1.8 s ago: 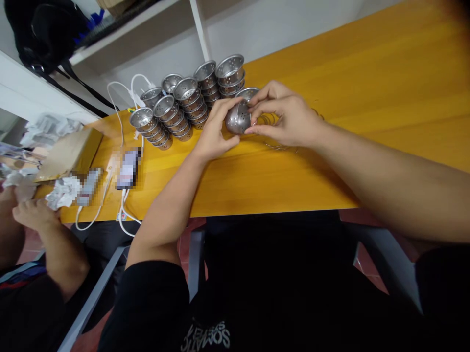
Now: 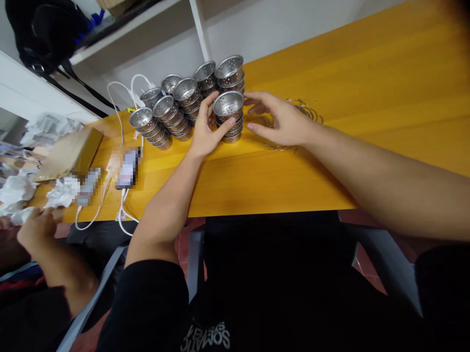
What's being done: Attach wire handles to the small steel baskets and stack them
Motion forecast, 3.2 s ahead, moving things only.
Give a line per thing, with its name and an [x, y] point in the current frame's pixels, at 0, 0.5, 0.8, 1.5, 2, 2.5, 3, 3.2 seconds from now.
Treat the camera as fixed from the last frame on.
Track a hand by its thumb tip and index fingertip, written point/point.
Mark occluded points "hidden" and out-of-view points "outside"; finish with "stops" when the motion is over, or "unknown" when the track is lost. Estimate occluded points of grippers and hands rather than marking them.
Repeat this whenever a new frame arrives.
small perforated steel basket: [228, 107] [229, 111] [234, 110] [237, 106] [266, 75] [278, 49] stops
small perforated steel basket: [231, 121] [231, 124] [234, 123] [237, 118] [264, 87] [276, 61] stops
short stack of steel baskets: [232, 134] [233, 135] [236, 135] [238, 130] [262, 100] [272, 78] stops
left hand: [228, 120]/[219, 89] [229, 125]/[223, 95] [234, 128]/[225, 90] [237, 125]/[223, 96] [237, 131]/[237, 117] [226, 128]/[224, 116] [212, 127]/[213, 128] [214, 129]/[212, 125]
right hand: [243, 132]/[234, 95] [245, 131]/[234, 103] [246, 132]/[235, 98] [242, 134]/[228, 113] [249, 129]/[244, 109] [256, 123]/[251, 114] [229, 139]/[217, 114] [222, 132]/[213, 109]

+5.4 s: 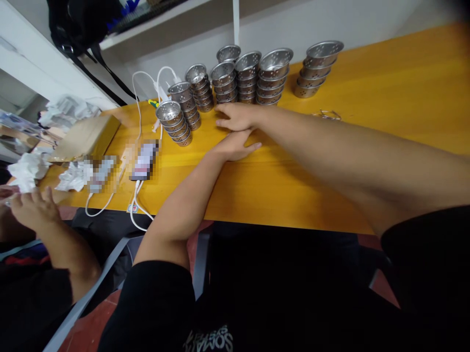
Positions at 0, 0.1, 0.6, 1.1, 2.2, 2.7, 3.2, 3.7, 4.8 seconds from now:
tall stack of steel baskets: [272, 77] [272, 77] [272, 77] [272, 77] [272, 77] [272, 77] [272, 77] [272, 77] [282, 63]
stack of steel baskets: [174, 123] [174, 123] [174, 123] [174, 123] [166, 106] stops
left hand: [256, 147]/[260, 128] [254, 146]/[257, 130] [240, 151]/[233, 140] [182, 154]/[181, 150] [201, 127]/[200, 122] [209, 133]/[208, 127] [212, 135]/[211, 130] [209, 132]/[206, 129] [205, 132]/[205, 130]

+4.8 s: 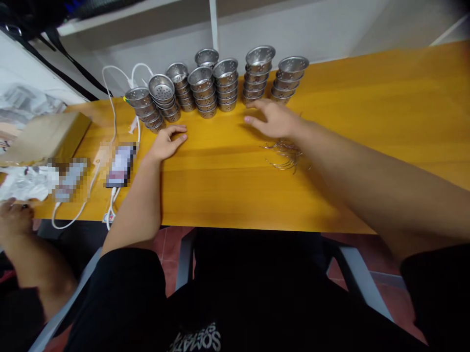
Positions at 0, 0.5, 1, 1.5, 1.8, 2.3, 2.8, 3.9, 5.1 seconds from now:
small perforated steel basket: [292, 67] [292, 68] [293, 64] [266, 94] [248, 114] [226, 124] [228, 123] [238, 131] [249, 138]
curved wire handle: hidden hidden hidden hidden hidden hidden [265, 140] [265, 134] [260, 128]
left hand: [186, 136]/[187, 133] [187, 136]/[187, 131] [187, 135]/[187, 132] [207, 135]/[200, 115] [255, 141]/[244, 99] [235, 139]/[223, 110] [235, 139]/[223, 111] [237, 146]/[239, 118] [254, 153]/[249, 125]
right hand: [243, 119]/[240, 109] [285, 82]/[315, 40] [272, 86]/[292, 74] unknown

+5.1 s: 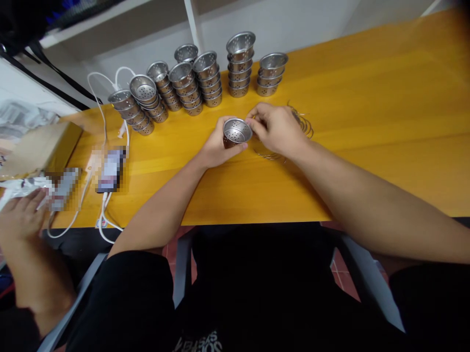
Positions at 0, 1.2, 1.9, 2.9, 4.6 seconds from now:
small perforated steel basket: [236, 133] [232, 131] [234, 131] [231, 127] [206, 118]
curved wire handle: [246, 121] [240, 127] [236, 130] [230, 128] hidden
left hand: [242, 148]/[236, 119] [243, 141]/[238, 124] [247, 146]/[240, 121] [239, 140]/[233, 115] [210, 129]/[196, 109]
right hand: [238, 122]/[243, 123] [238, 136]/[244, 131] [233, 137]/[243, 131] [236, 142]/[226, 135] [268, 78]/[269, 70]

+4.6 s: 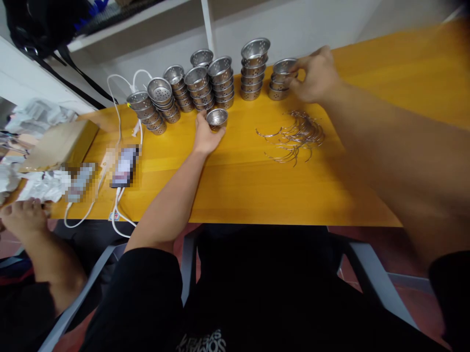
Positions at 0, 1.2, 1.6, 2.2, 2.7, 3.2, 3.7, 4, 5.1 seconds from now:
small perforated steel basket: [285, 69] [252, 121] [250, 127] [251, 131] [251, 128] [249, 128] [243, 131] [241, 129] [246, 132]
curved wire handle: hidden hidden hidden hidden hidden hidden [270, 125] [268, 125] [272, 115]
left hand: [220, 130]/[208, 110] [257, 138]/[243, 104] [254, 141]/[246, 116] [255, 146]/[247, 120] [252, 147]/[246, 119] [249, 144]/[244, 116] [254, 145]/[243, 118] [255, 141]/[242, 113] [256, 147]/[249, 114]
right hand: [281, 82]/[282, 74] [249, 143]/[258, 128] [296, 136]/[295, 127] [304, 125]/[299, 127] [297, 117]/[293, 118] unknown

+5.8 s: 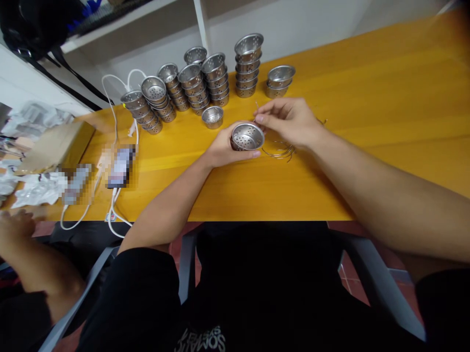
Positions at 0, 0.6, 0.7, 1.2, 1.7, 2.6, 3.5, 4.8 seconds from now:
small perforated steel basket: [247, 138] [240, 128] [241, 126] [243, 129] [247, 130] [243, 128] [240, 125] [211, 109]
curved wire handle: [256, 112] [267, 108] [265, 109] [252, 119] [250, 124] [246, 127] [240, 126] hidden
left hand: [256, 161]/[257, 130] [251, 146]/[242, 113] [250, 144]/[241, 113] [251, 146]/[243, 116] [260, 146]/[245, 112] [251, 144]/[246, 116] [249, 141]/[242, 108] [218, 118]/[203, 102]
right hand: [244, 120]/[255, 116] [273, 97]/[273, 100] [271, 98]/[269, 100] [242, 122]/[253, 124] [248, 124]/[248, 121] [242, 132]/[258, 125] [243, 139]/[246, 134] [248, 128]/[249, 127]

